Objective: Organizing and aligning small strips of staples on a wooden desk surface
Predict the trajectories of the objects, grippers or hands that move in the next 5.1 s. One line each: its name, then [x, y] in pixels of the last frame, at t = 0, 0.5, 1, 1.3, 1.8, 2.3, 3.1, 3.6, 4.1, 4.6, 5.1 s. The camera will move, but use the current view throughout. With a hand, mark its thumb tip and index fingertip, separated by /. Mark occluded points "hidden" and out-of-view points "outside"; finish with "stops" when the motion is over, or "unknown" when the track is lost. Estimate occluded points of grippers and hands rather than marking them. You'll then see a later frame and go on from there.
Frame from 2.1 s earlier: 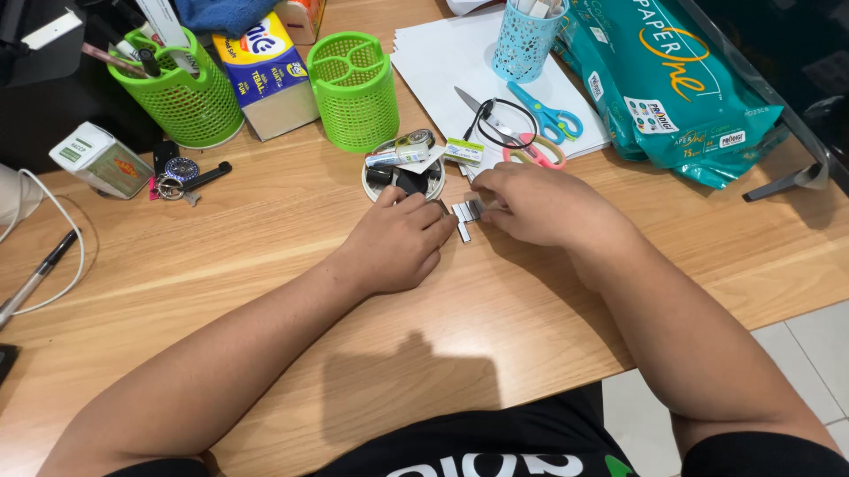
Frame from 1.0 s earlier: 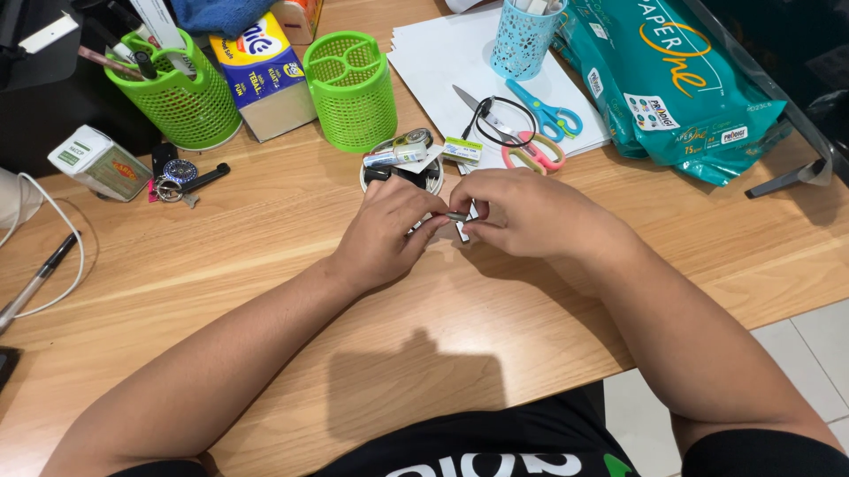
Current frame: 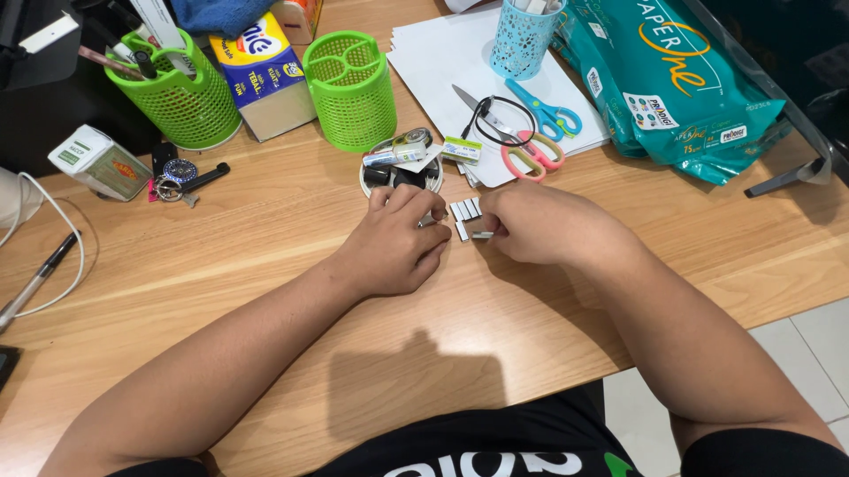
left hand: [443, 246]/[437, 240] [442, 246]/[440, 238] [444, 248]/[448, 237] [444, 247]/[450, 238] [446, 246]/[448, 237] [445, 247]/[449, 238] [445, 248]/[447, 239] [444, 246]/[448, 240] [409, 228]/[407, 194] [406, 236]/[415, 213] [410, 235]/[414, 223]
right hand: [496, 240]/[493, 233] [490, 239]/[482, 233] [489, 242]/[485, 235] [486, 241]/[483, 233] [490, 240]/[483, 232] [487, 238]/[480, 229] [484, 237]/[478, 228] [492, 231]/[484, 221] [494, 216]/[488, 204] [481, 213]/[477, 201] [483, 212]/[479, 195]

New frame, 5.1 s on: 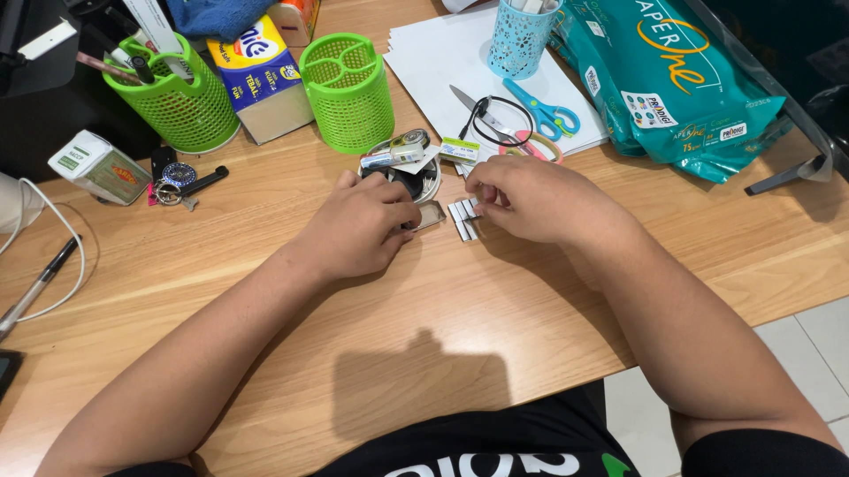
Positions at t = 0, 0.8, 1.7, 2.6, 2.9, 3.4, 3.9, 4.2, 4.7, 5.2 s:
small cardboard staple box: [426, 216] [426, 216] hidden hidden [403, 223] stops
silver staple strip: hidden [431, 196] [433, 201] [434, 204] [463, 204] [471, 225] stops
left hand: [409, 234]/[413, 222] [425, 200]/[428, 190] [435, 213]/[428, 185] [434, 209]/[427, 195] [427, 200]/[419, 188] [430, 204]/[420, 192] [431, 206]/[423, 193] [431, 207]/[423, 194] [451, 247]/[455, 237] [450, 254]/[450, 244]
right hand: [482, 211]/[477, 194] [453, 217]/[439, 196] [436, 216]/[431, 195] [443, 205]/[439, 199] [467, 201]/[466, 188] [485, 228]/[476, 222] [480, 228]/[472, 217] [486, 212]/[476, 205] [490, 231]/[476, 217] [489, 226]/[474, 219]

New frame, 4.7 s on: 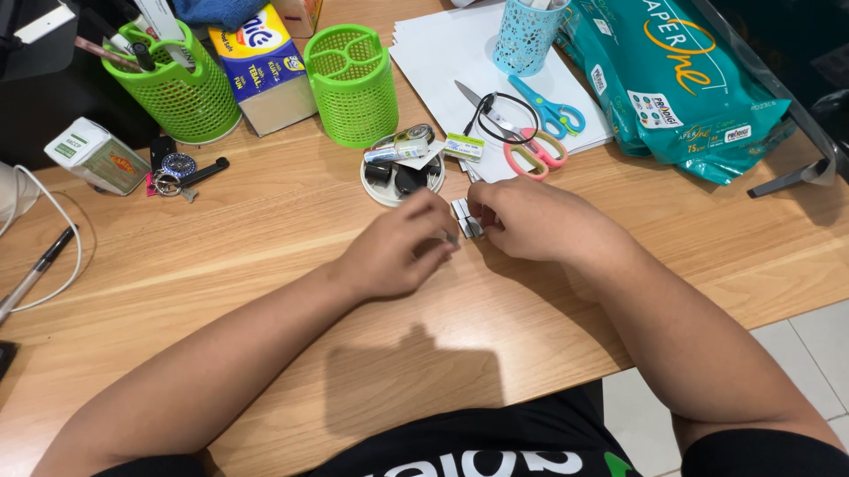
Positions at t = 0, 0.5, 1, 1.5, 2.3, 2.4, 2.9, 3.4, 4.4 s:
silver staple strip: [476, 227] [477, 227] [476, 227] [477, 226] [449, 205] [448, 209] [487, 220] [482, 228] [481, 226]
left hand: [455, 245]/[460, 235] [454, 252]/[454, 242] [457, 256]/[457, 245] [456, 256]/[457, 245] [441, 213]/[440, 189] [442, 215]/[441, 192] [446, 218]/[446, 199] [443, 218]/[448, 201] [414, 218]/[409, 185]
right hand: [494, 230]/[480, 216] [493, 224]/[478, 217] [495, 231]/[477, 218] [495, 230]/[477, 216] [465, 210]/[455, 204] [461, 212]/[453, 208] [499, 217]/[494, 214] [497, 225]/[493, 217] [494, 235]/[495, 226]

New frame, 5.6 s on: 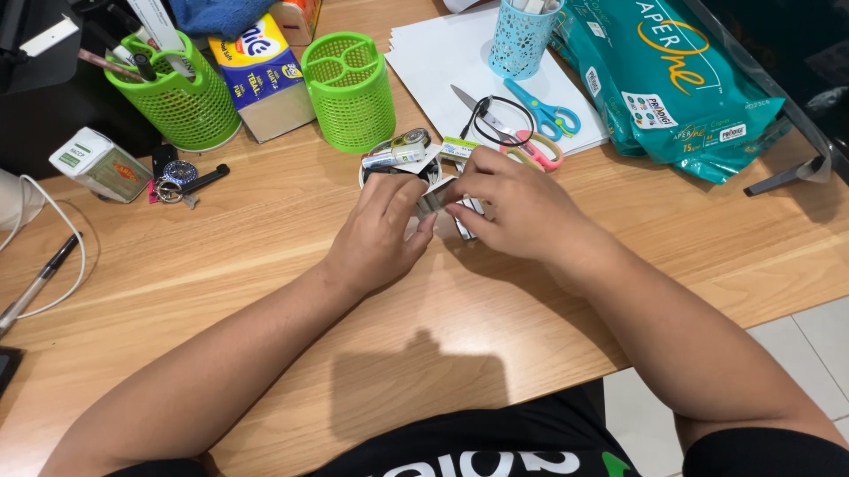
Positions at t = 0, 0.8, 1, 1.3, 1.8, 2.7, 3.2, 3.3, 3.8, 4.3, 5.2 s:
small cardboard staple box: [435, 199] [428, 203] [425, 209] [423, 205] [411, 229] [409, 237] [409, 237] [409, 237] [409, 237] [409, 237] hidden
silver staple strip: hidden [432, 195] [435, 198] [445, 186] [448, 179] [446, 207] [475, 206] [479, 221] [481, 227] stops
left hand: [429, 214]/[428, 182] [433, 208]/[431, 181] [434, 209]/[432, 183] [420, 214]/[425, 180] [430, 218]/[428, 181] [442, 222]/[439, 198] [437, 223]/[432, 196] [436, 222]/[433, 195] [435, 223]/[435, 198] [444, 238]/[449, 213] [446, 248]/[454, 225]
right hand: [454, 208]/[454, 198] [437, 203]/[438, 190] [437, 205]/[441, 191] [456, 193]/[453, 179] [459, 194]/[442, 167] [441, 225]/[437, 198] [476, 217]/[469, 195] [485, 228]/[481, 207] [482, 244]/[480, 223] [497, 236]/[486, 215] [499, 238]/[483, 214]

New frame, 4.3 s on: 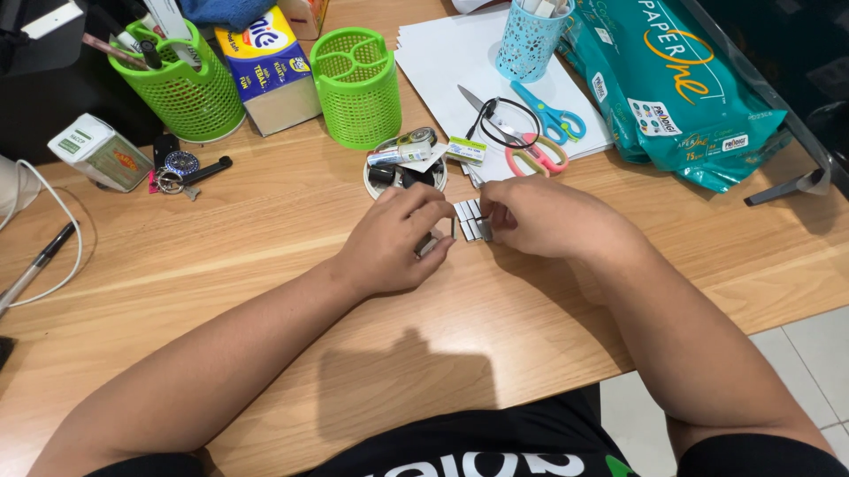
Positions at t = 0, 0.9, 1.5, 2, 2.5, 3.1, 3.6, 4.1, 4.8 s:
left hand: [448, 237]/[455, 212] [450, 248]/[459, 225] [451, 247]/[461, 225] [452, 253]/[456, 234] stops

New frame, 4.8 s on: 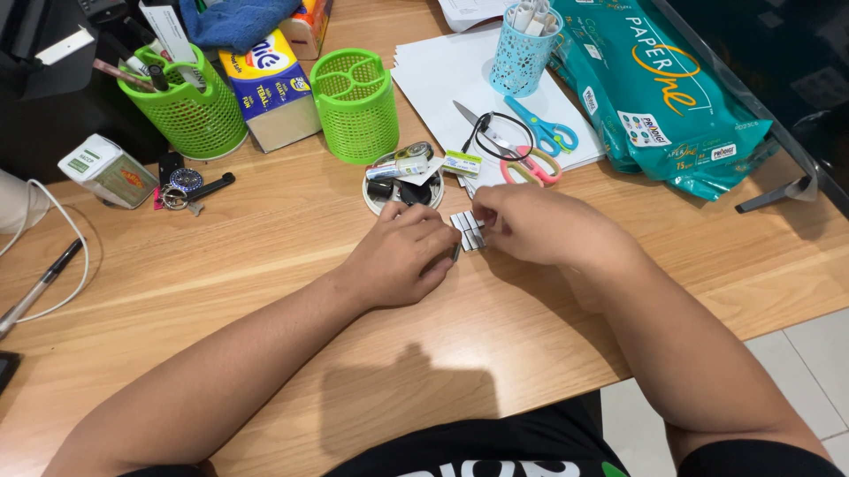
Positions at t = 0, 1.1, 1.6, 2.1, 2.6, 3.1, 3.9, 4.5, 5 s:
small cardboard staple box: hidden [414, 248] [414, 248] [414, 248] [414, 248] [424, 235] [431, 209] [437, 192] [444, 197]
left hand: [449, 261]/[452, 246] [440, 237]/[446, 212] [434, 234]/[444, 214] [392, 243]/[420, 207] [377, 255]/[400, 231] [401, 260]/[415, 229] [423, 231]/[429, 228] [425, 225]/[421, 230] [430, 232]/[429, 234]
right hand: [497, 242]/[488, 225] [494, 237]/[494, 232] [511, 231]/[506, 221] [503, 247]/[494, 236] [502, 246]/[492, 235] [494, 241]/[489, 230] [448, 220]/[445, 208] [444, 217]/[444, 204] [447, 226]/[454, 215]

